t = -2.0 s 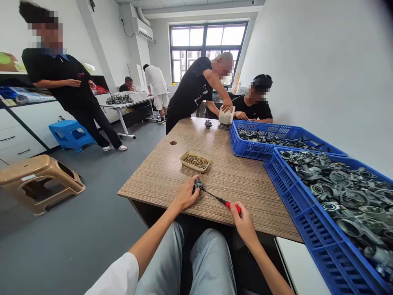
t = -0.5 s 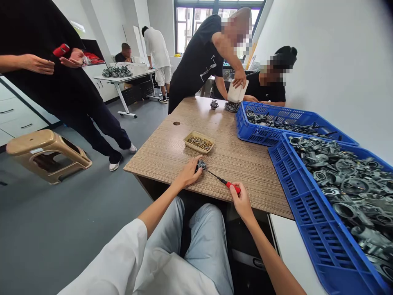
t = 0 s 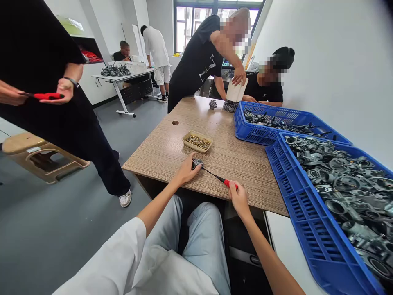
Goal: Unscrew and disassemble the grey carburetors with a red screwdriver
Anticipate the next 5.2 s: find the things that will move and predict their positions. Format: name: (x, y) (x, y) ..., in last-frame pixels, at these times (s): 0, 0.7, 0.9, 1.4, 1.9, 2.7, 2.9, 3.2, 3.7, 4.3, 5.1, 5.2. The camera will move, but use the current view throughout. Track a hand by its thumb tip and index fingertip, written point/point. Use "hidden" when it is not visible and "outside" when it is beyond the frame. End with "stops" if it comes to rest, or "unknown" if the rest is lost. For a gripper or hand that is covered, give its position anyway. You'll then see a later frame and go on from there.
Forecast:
left hand: (200, 165)/(197, 154) (200, 171)/(202, 163) (201, 171)/(204, 161) (196, 167)/(201, 159) (196, 167)/(201, 159) (198, 167)/(201, 159) (199, 167)/(201, 159) (199, 168)/(202, 160) (199, 168)/(202, 160) stops

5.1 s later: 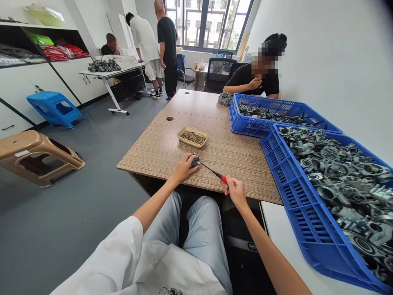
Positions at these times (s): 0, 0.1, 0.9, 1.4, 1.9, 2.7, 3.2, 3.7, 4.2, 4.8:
red-handled screwdriver: (219, 175) (219, 175) (218, 175) (219, 175) (219, 175) (218, 177) (220, 174) (223, 173) (225, 167) (224, 167)
grey carburetor: (195, 161) (195, 161) (194, 159) (194, 160) (194, 161) (190, 159) (194, 161) (196, 162) (204, 165) hidden
left hand: (197, 166)/(198, 158) (197, 166)/(198, 158) (197, 165)/(198, 156) (198, 166)/(198, 157) (197, 165)/(198, 158) (187, 152)/(187, 158) (197, 161)/(194, 160) (197, 166)/(196, 160) (207, 163)/(206, 169) (217, 178)/(217, 182)
right hand: (227, 174)/(220, 184) (227, 174)/(220, 184) (222, 178)/(220, 180) (225, 174)/(221, 180) (223, 177)/(222, 181) (223, 178)/(221, 181) (224, 177)/(221, 177) (226, 177)/(225, 175) (208, 177)/(219, 156) outside

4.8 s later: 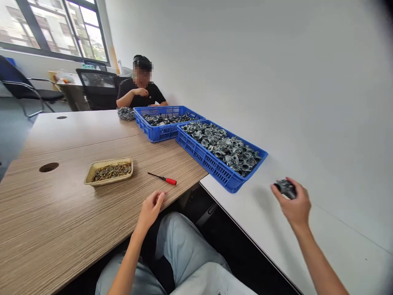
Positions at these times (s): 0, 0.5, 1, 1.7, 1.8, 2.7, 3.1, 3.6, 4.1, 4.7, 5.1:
grey carburetor: (286, 189) (365, 266) outside outside outside hidden hidden hidden hidden hidden hidden
grey carburetor: hidden hidden hidden hidden hidden hidden hidden hidden (219, 151) (219, 144) (189, 154)
left hand: (166, 192)/(168, 195) (163, 196)/(164, 196) (163, 197)/(163, 197) (165, 197)/(164, 199) (165, 197)/(165, 199) (165, 197)/(165, 199) (165, 197)/(165, 199) (164, 196)/(165, 199) (164, 196)/(164, 199) (163, 196)/(164, 199) (154, 189)/(157, 192)
right hand: (272, 186)/(283, 180) (345, 251)/(376, 258) unknown

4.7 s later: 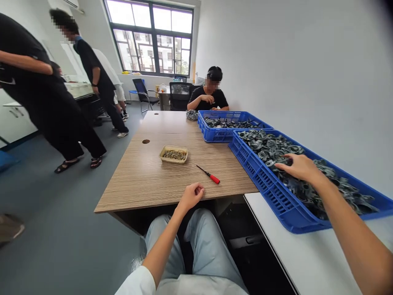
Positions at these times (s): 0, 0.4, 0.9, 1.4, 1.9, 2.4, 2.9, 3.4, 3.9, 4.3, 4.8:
grey carburetor: (284, 163) (239, 160) (188, 176) (184, 164) (179, 174) (179, 174) (181, 175) stops
left hand: (203, 190)/(203, 192) (198, 180)/(199, 184) (182, 174)/(192, 176) (187, 172)/(185, 164) (184, 181)/(177, 169) (185, 177)/(177, 167) (186, 179)/(181, 167) stops
right hand: (275, 162)/(283, 156) (235, 165)/(239, 149) (185, 179)/(191, 164) (186, 169)/(188, 160) (209, 177)/(211, 171) (214, 175)/(213, 175) (214, 173)/(211, 181) (213, 174)/(212, 182) stops

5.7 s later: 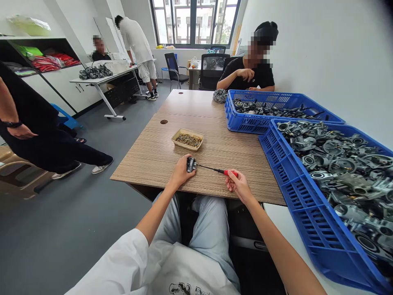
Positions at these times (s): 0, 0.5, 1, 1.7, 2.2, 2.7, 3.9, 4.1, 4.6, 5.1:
right hand: (228, 171)/(228, 174) (229, 168)/(227, 175) (229, 168)/(226, 175) (229, 169)/(225, 175) (228, 169)/(225, 177) (228, 168)/(226, 181) (226, 173)/(227, 176) (227, 172)/(228, 177) (222, 175)/(223, 178) (221, 177)/(224, 185)

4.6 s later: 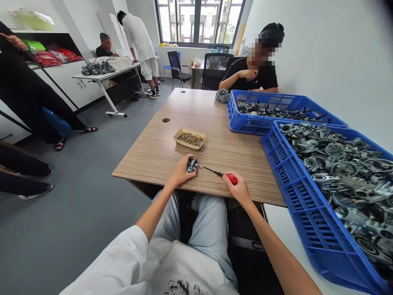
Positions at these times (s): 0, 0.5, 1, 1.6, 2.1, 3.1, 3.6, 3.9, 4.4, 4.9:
right hand: (224, 174)/(224, 178) (222, 177)/(225, 185) (225, 172)/(226, 184) (221, 179)/(230, 187) (224, 175)/(223, 186) (223, 180)/(226, 184) (225, 175)/(226, 185) (227, 174)/(225, 186) stops

